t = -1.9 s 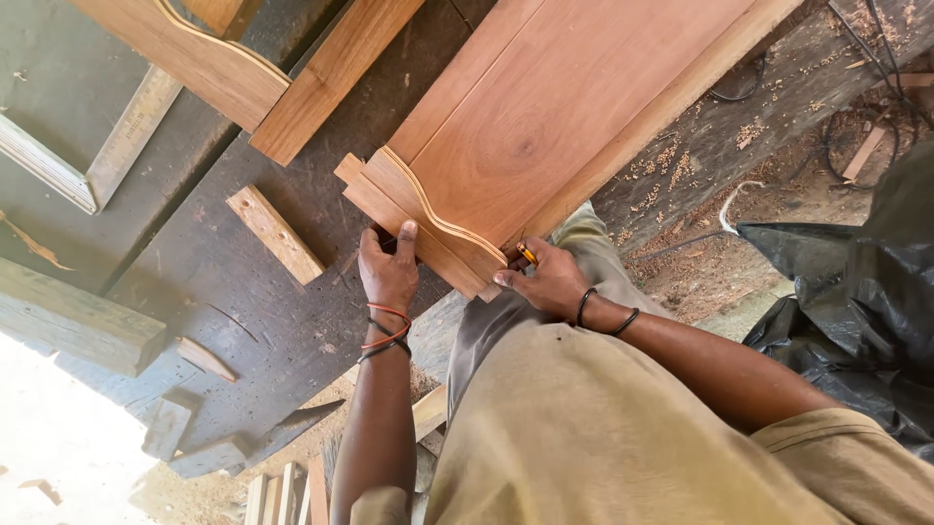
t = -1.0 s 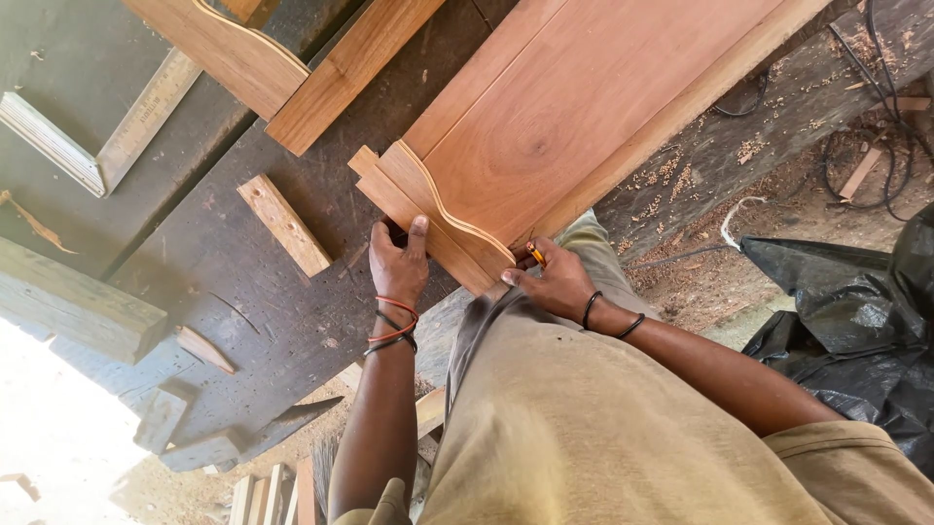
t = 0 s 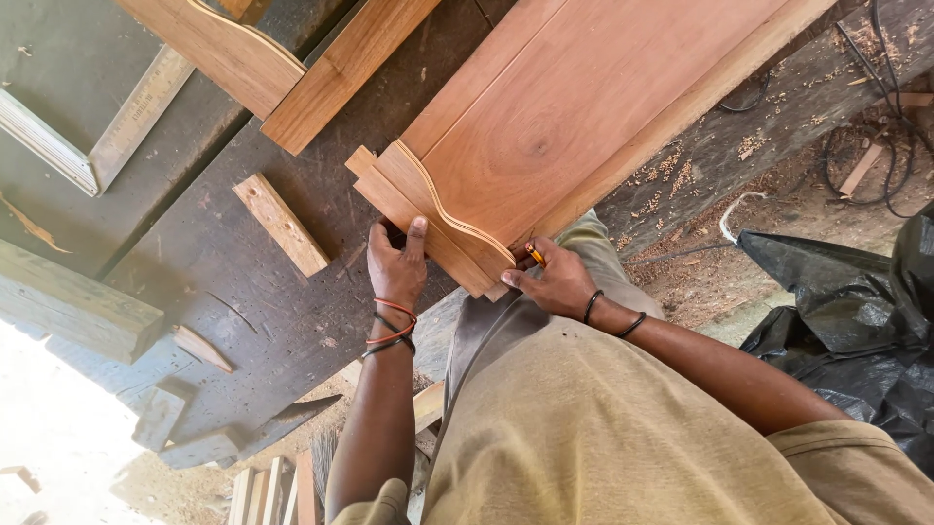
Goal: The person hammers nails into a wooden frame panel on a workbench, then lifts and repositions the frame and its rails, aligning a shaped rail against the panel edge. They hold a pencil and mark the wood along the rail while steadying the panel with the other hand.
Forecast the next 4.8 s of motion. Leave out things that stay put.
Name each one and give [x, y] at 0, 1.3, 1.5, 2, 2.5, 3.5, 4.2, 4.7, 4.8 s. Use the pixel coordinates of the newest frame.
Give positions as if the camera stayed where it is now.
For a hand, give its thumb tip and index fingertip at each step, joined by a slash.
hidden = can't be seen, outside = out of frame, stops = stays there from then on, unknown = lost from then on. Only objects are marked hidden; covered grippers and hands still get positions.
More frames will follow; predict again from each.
yellow pencil: [536, 254] [537, 255] [538, 255] [537, 256] [536, 255] [534, 253] [464, 168] [455, 184] [454, 187]
right hand: [506, 275]/[518, 261] [508, 276]/[519, 261] [507, 276]/[518, 261] [508, 276]/[520, 262] [507, 276]/[518, 260] [504, 277]/[516, 257] [464, 167]/[457, 154] [458, 189]/[450, 176] [458, 195]/[450, 179]

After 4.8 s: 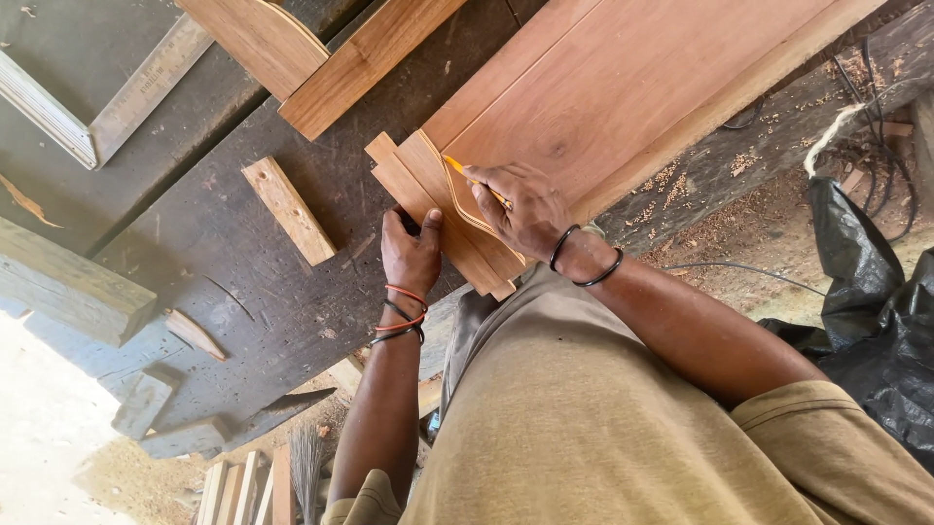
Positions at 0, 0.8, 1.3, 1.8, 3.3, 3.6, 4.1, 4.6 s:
yellow pencil: [473, 178] [476, 183] [490, 213] [503, 230] [501, 222] [517, 232] [556, 259] [555, 264]
right hand: [476, 186]/[469, 170] [476, 190]/[468, 171] [487, 218]/[481, 202] [506, 240]/[499, 227] [503, 231]/[494, 217] [519, 241]/[511, 231] [553, 268]/[544, 256] [552, 271]/[544, 259]

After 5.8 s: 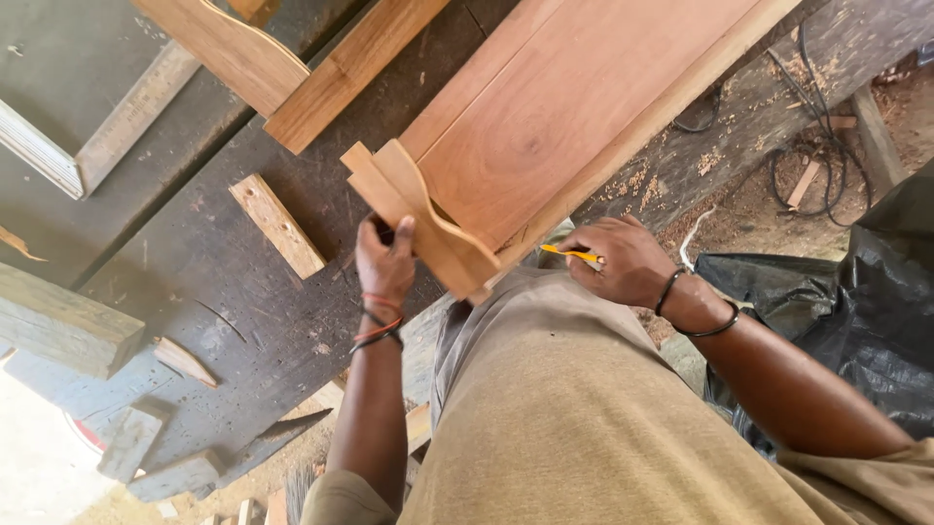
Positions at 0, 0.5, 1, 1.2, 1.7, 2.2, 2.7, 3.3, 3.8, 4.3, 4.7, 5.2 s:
curved wooden rail: [419, 219] [271, 284] [293, 281] [296, 280] [388, 282] [452, 242] [455, 235] stops
yellow pencil: [574, 254] [605, 238] [678, 190] [689, 191] [694, 131] [683, 137] stops
left hand: [406, 220]/[389, 220] [252, 283]/[246, 280] [294, 264]/[257, 277] [307, 267]/[257, 282] [394, 273]/[361, 276] [429, 235]/[422, 232] [431, 230]/[426, 230] stops
right hand: [569, 268]/[562, 256] [606, 244]/[607, 237] [663, 193]/[661, 200] [670, 196]/[676, 185] [673, 168]/[687, 100] [662, 167]/[663, 95] [661, 168]/[662, 93] [660, 168]/[666, 94] stops

